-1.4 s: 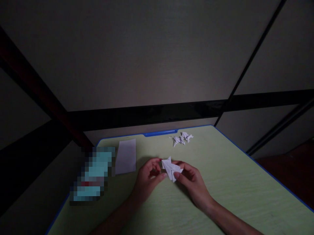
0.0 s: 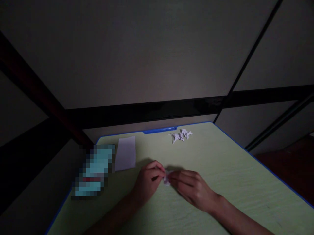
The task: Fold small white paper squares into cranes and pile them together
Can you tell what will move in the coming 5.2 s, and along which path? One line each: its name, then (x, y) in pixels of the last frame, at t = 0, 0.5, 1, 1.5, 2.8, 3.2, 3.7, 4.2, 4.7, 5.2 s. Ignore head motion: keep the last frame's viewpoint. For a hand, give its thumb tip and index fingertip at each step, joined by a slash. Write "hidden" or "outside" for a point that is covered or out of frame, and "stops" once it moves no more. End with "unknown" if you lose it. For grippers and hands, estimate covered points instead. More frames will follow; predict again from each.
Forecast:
left hand: (164, 174)/(169, 180) (160, 181)/(173, 183) (166, 177)/(169, 180) (166, 177)/(169, 178) (166, 180)/(168, 181) (165, 177)/(168, 181) (166, 178)/(167, 185) (167, 183)/(165, 190) (163, 194)/(170, 189) (155, 194)/(169, 184)
right hand: (175, 186)/(166, 186) (173, 188)/(167, 188) (171, 177)/(167, 178) (171, 177)/(171, 179) (171, 179)/(168, 182) (171, 177)/(168, 181) (171, 180)/(170, 186) (171, 184)/(169, 185) (181, 201)/(169, 194) (188, 200)/(166, 182)

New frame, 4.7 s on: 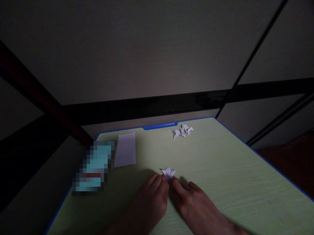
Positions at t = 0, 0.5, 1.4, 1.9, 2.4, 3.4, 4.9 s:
folded white origami figure: (168, 174) (168, 174) (167, 174) (169, 162) (165, 161) (168, 153) (168, 154)
left hand: (163, 190)/(170, 185) (155, 190)/(169, 180) (156, 191)/(171, 179) (164, 164)/(165, 161) (165, 167)/(166, 163) (159, 165)/(163, 161) (154, 162)/(159, 163)
right hand: (181, 197)/(169, 190) (189, 196)/(167, 179) (172, 186)/(168, 183) (174, 170)/(180, 168) (175, 169)/(179, 169) (174, 172)/(170, 158) (175, 169)/(170, 158)

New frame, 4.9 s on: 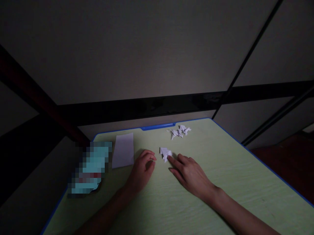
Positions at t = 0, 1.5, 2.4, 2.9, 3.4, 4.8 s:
folded white origami figure: (166, 154) (164, 150) (182, 131) (177, 137) (160, 163) (160, 164)
left hand: (152, 162)/(157, 163) (156, 165)/(162, 154) (155, 162)/(159, 156) (156, 161)/(159, 156) (162, 163)/(161, 165) (162, 162)/(159, 164)
right hand: (172, 169)/(168, 158) (164, 158)/(169, 145) (182, 136)/(186, 131) (176, 144)/(180, 137) (160, 173)/(165, 163) (163, 169)/(164, 160)

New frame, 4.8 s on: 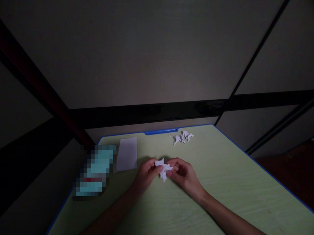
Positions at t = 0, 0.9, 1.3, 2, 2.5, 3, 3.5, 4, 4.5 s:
folded white origami figure: (163, 169) (164, 169) (165, 171) (166, 172) (166, 176) (167, 173) stops
left hand: (165, 168)/(162, 169) (161, 167)/(158, 165) (162, 168)/(161, 165) (163, 170)/(169, 169) (164, 173)/(164, 176) (165, 173)/(165, 172) (165, 173)/(166, 176) (165, 174)/(166, 175) (165, 177)/(167, 176)
right hand: (166, 175)/(168, 165) (165, 173)/(167, 171) (168, 175)/(168, 170) (168, 175)/(168, 167) (165, 178)/(166, 171) (167, 175)/(168, 168) stops

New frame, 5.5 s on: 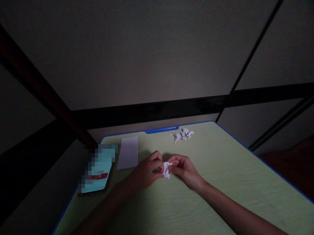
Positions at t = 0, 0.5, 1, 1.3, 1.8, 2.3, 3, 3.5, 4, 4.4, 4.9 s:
folded white origami figure: (167, 169) (166, 159) (166, 160) (165, 160) (166, 161) (166, 164) (167, 168) (169, 167) (168, 162) (169, 158) (187, 145)
left hand: (163, 175)/(164, 176) (166, 164)/(166, 167) (167, 166)/(166, 168) (167, 167)/(167, 168) (163, 165)/(163, 161) (164, 165)/(168, 167) (163, 165)/(167, 168) (165, 170)/(170, 171) (165, 175)/(173, 171) (152, 159)/(156, 157) (153, 159)/(157, 160)
right hand: (166, 169)/(167, 166) (168, 164)/(171, 159) (166, 169)/(168, 164) (165, 168)/(168, 166) (167, 165)/(171, 159) (167, 166)/(168, 165) (166, 169)/(166, 165) (168, 167)/(168, 163) (168, 166)/(170, 162) (170, 160)/(176, 157) (190, 143)/(190, 145)

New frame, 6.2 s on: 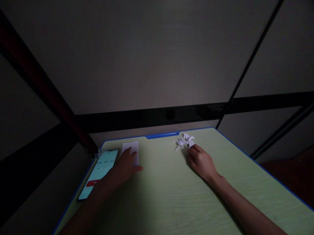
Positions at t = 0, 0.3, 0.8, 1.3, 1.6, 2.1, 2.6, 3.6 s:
flat white paper sheet: (130, 155) (130, 155) (130, 155) (129, 157) (136, 149) (173, 177) stops
left hand: (140, 167)/(136, 154) (133, 172)/(136, 156) (133, 167)/(136, 158) (130, 163)/(135, 164) (137, 152)/(140, 156) (156, 162)/(153, 167) (163, 174)/(161, 170) (161, 171)/(161, 168)
right hand: (191, 156)/(187, 155) (191, 156)/(186, 156) (190, 156)/(187, 157) (190, 156)/(186, 157) (190, 156)/(185, 156) (194, 160)/(183, 167) (184, 169)/(186, 175) (188, 172)/(186, 172)

